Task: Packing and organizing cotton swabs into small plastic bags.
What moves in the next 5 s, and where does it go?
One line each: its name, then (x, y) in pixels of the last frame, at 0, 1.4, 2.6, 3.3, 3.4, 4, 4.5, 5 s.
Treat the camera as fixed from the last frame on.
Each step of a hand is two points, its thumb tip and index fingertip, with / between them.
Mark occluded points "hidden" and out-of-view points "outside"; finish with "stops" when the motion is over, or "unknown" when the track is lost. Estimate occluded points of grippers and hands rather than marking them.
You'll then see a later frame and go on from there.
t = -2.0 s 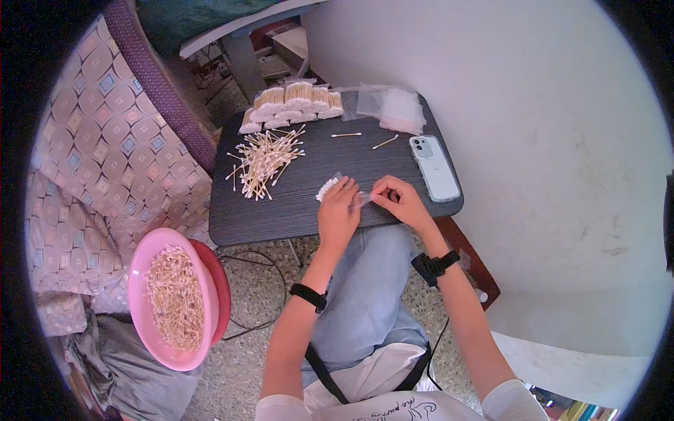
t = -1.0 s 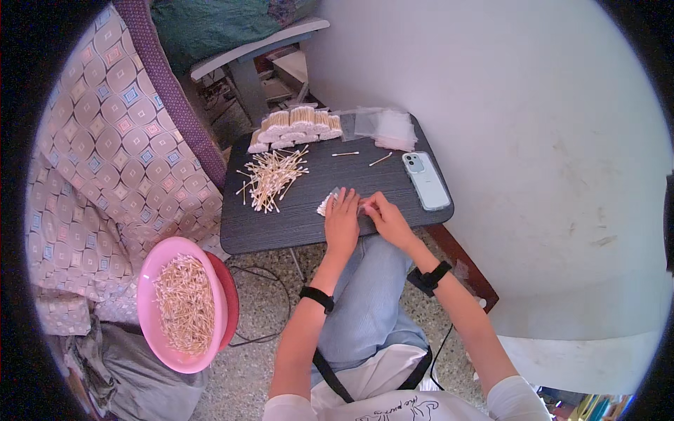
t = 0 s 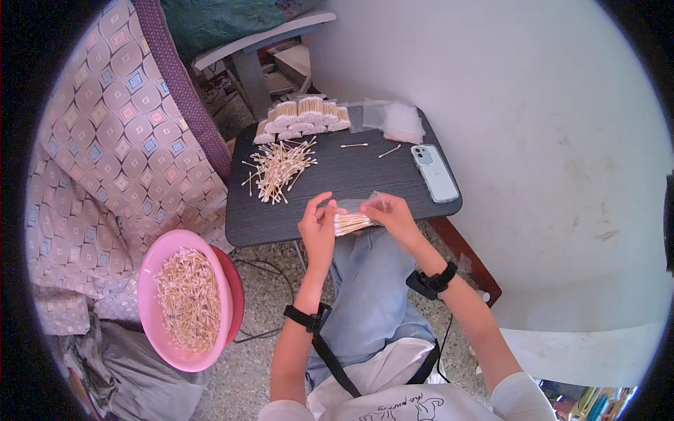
small clear plastic bag of cotton swabs: (355, 219) (364, 189) (364, 189) (362, 191) (363, 190) (356, 199) (339, 205) (303, 203)
bunch of wooden cotton swabs: hidden hidden hidden (335, 170) (337, 172) (345, 169) (334, 172) (358, 179)
left hand: (335, 202)/(333, 195) (289, 156)/(286, 149) (275, 148)/(273, 139) (323, 166)/(320, 154) (324, 170)/(320, 153) (337, 181)/(337, 161) (338, 217)/(341, 197) (359, 202)/(355, 179)
right hand: (363, 211)/(362, 208) (380, 184)/(389, 168) (374, 187)/(384, 167) (370, 189)/(380, 170) (372, 188)/(382, 169) (369, 200)/(371, 179) (350, 184)/(338, 160) (369, 184)/(366, 174)

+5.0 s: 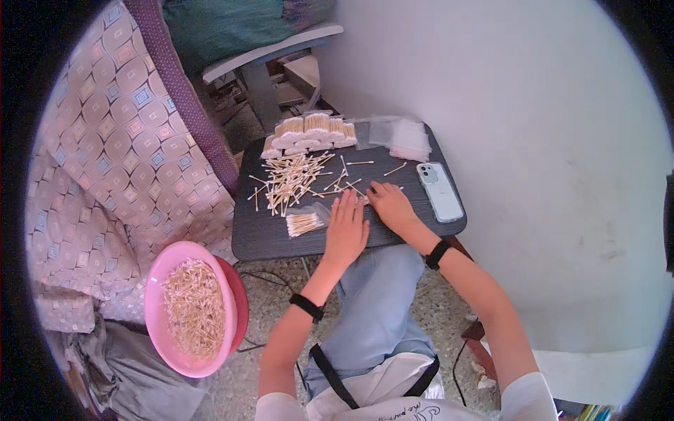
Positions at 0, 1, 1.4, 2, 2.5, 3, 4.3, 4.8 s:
bunch of wooden cotton swabs: (361, 197) (372, 211) (369, 212) (377, 209) (376, 210) stops
left hand: (363, 220)/(359, 198) (377, 225)/(375, 193) (374, 219)/(370, 202) (378, 217)/(370, 202) (379, 220)/(375, 195) (368, 226)/(369, 208) (375, 217)/(373, 197) (367, 219)/(372, 204)
right hand: (373, 202)/(370, 192) (375, 214)/(375, 189) (377, 214)/(374, 200) (378, 210)/(380, 198) (377, 203)/(379, 184) (383, 222)/(377, 207) (386, 217)/(376, 203) (382, 219)/(379, 210)

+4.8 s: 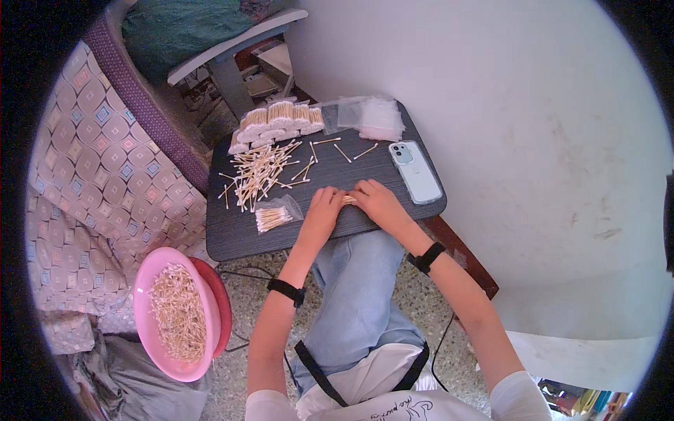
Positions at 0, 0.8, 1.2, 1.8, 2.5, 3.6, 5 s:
bunch of wooden cotton swabs: (349, 200) (349, 209) (347, 203) (346, 206) (344, 207) (352, 301) (359, 339)
left hand: (342, 206)/(345, 189) (356, 238)/(344, 209) (350, 219)/(339, 194) (346, 209)/(340, 188) (341, 209)/(337, 207) (367, 305)/(361, 297) (360, 316)/(374, 315)
right hand: (357, 204)/(353, 195) (360, 231)/(354, 206) (354, 215)/(351, 190) (354, 214)/(353, 188) (352, 210)/(352, 204) (343, 277)/(324, 274) (365, 349)/(366, 335)

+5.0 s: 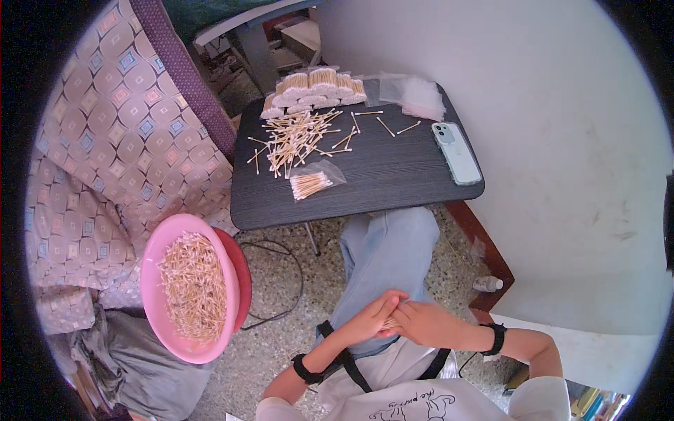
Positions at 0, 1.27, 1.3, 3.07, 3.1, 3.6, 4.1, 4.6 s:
small clear plastic bag of cotton swabs: (314, 182) (314, 182) (314, 182) (323, 195) stops
bunch of wooden cotton swabs: (391, 320) (375, 293) (375, 293) (341, 193) (341, 193) (334, 189) (342, 191) (333, 194)
left hand: (395, 296)/(406, 295) (376, 269)/(391, 281) (372, 268)/(389, 279) (326, 190)/(324, 187) (326, 190)/(324, 185) (330, 195)/(324, 183) (334, 198)/(331, 182) (348, 206)/(335, 195)
right hand: (396, 331)/(398, 316) (377, 308)/(373, 305) (375, 309)/(373, 306) (350, 199)/(354, 197) (350, 199)/(354, 196) (343, 194)/(347, 189) (356, 198)/(356, 186) (348, 196)/(344, 183)

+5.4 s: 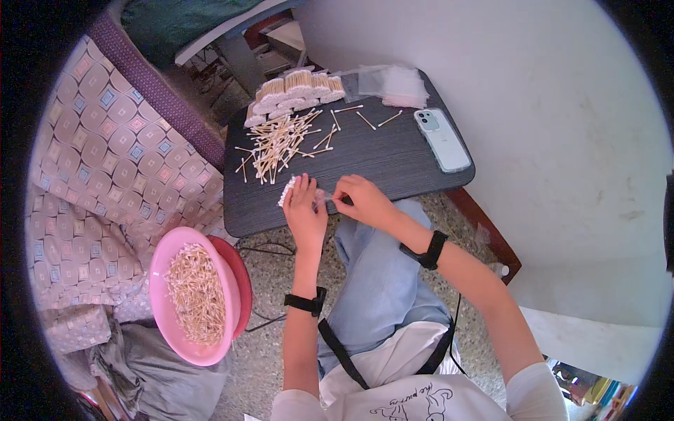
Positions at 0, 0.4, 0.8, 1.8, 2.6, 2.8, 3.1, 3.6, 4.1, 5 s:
small clear plastic bag of cotton swabs: (303, 195) (301, 196) (295, 194) (280, 191) stops
bunch of wooden cotton swabs: hidden hidden hidden (343, 158) (353, 166) (361, 161) (363, 167) (361, 166) (368, 166) (360, 159)
left hand: (319, 195)/(313, 180) (322, 199)/(315, 183) (312, 202)/(302, 185) (345, 164)/(328, 144) (355, 162)/(333, 140) (366, 161)/(348, 139) (359, 162)/(335, 141) (346, 168)/(337, 140) (354, 165)/(354, 144) (355, 166)/(348, 141)
right hand: (338, 203)/(343, 199) (337, 207)/(342, 203) (343, 183)/(337, 175) (358, 160)/(347, 146) (368, 154)/(353, 142) (376, 139)/(374, 120) (363, 154)/(356, 136) (360, 156)/(347, 143) (382, 184)/(385, 151) (370, 156)/(353, 133)

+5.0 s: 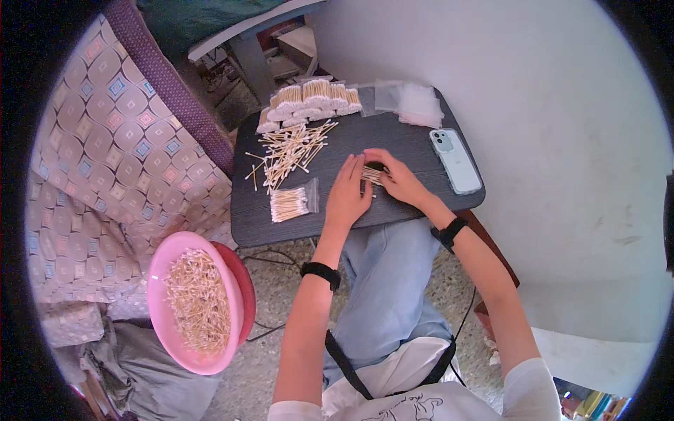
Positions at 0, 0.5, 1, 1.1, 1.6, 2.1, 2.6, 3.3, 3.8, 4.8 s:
left hand: (368, 182)/(362, 157) (375, 183)/(378, 165) (361, 175)/(360, 157) (358, 174)/(358, 157) (367, 189)/(368, 161) (358, 186)/(364, 170) (347, 211)/(342, 185) (361, 189)/(356, 166) (368, 184)/(351, 159) (370, 177)/(359, 161)
right hand: (383, 173)/(368, 149) (404, 184)/(400, 177) (366, 189)/(368, 165) (362, 191)/(362, 165) (390, 189)/(386, 166) (386, 186)/(374, 167) (382, 186)/(372, 168) (385, 181)/(379, 161) (380, 183)/(380, 162) (383, 176)/(379, 161)

